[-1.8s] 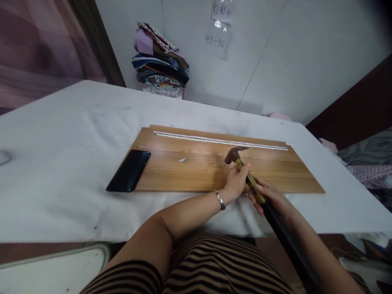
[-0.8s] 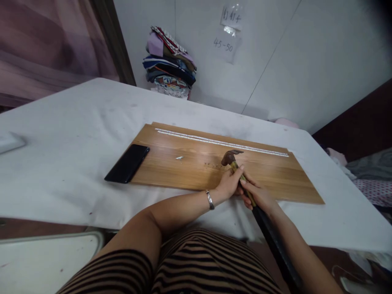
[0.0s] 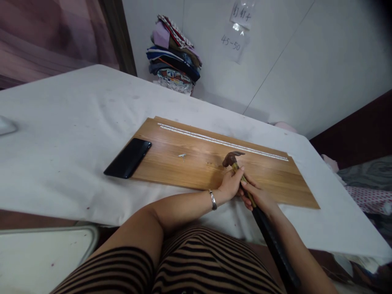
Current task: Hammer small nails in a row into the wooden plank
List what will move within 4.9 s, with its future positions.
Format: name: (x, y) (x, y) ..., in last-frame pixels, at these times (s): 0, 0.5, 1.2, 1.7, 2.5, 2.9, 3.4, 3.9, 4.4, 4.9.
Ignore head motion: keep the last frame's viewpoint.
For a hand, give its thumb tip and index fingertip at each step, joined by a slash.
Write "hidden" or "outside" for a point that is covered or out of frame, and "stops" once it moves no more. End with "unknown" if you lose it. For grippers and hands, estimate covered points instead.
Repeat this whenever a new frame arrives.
left hand: (244, 166)/(243, 178) (244, 167)/(242, 179) (245, 167)/(243, 179) (244, 168)/(242, 179) (213, 172)/(207, 183) (204, 176)/(200, 182) stops

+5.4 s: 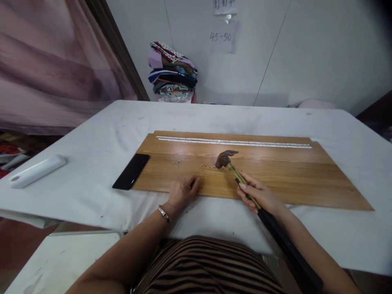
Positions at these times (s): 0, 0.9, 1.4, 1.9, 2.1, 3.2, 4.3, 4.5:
claw hammer with yellow and black handle: (260, 210) (258, 210) (256, 210) stops

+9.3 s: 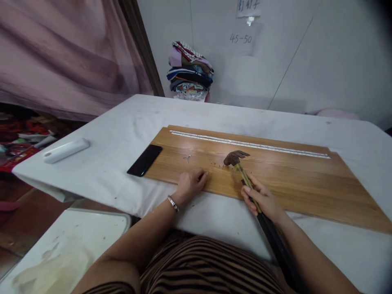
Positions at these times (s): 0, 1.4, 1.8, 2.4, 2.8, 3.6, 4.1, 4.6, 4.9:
small silver nail: hidden hidden hidden hidden (183, 157) (204, 164) (215, 168) stops
left hand: (206, 174)/(202, 181) (184, 160)/(185, 162) (184, 159)/(183, 161) (183, 158)/(182, 160) (181, 159)/(182, 160) (203, 166)/(203, 165) (215, 171)/(214, 172) stops

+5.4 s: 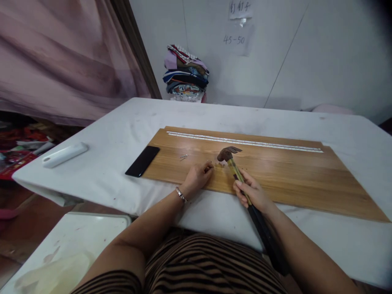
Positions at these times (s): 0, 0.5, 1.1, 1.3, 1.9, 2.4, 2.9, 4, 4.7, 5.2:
claw hammer with yellow and black handle: (251, 206) (250, 206) (257, 207) (257, 207) (257, 207) (260, 205) (261, 204) (262, 205) (267, 207) (265, 209)
small silver nail: (212, 167) (213, 166) (212, 167) (212, 166) (213, 166) (216, 165) (227, 160) (221, 161) hidden hidden
left hand: (211, 169)/(213, 170) (212, 169)/(215, 168) (211, 169)/(210, 171) (211, 169)/(210, 171) (211, 169)/(212, 170) (216, 166)/(217, 166) (228, 162)/(228, 164) (221, 163)/(222, 161) (207, 169)/(208, 172) (207, 169)/(208, 172)
right hand: (235, 181)/(232, 167) (235, 181)/(231, 168) (239, 181)/(236, 167) (239, 182)/(236, 167) (240, 182)/(237, 167) (244, 178)/(240, 164) (247, 177)/(243, 162) (245, 179)/(241, 164) (248, 179)/(242, 166) (245, 180)/(240, 166)

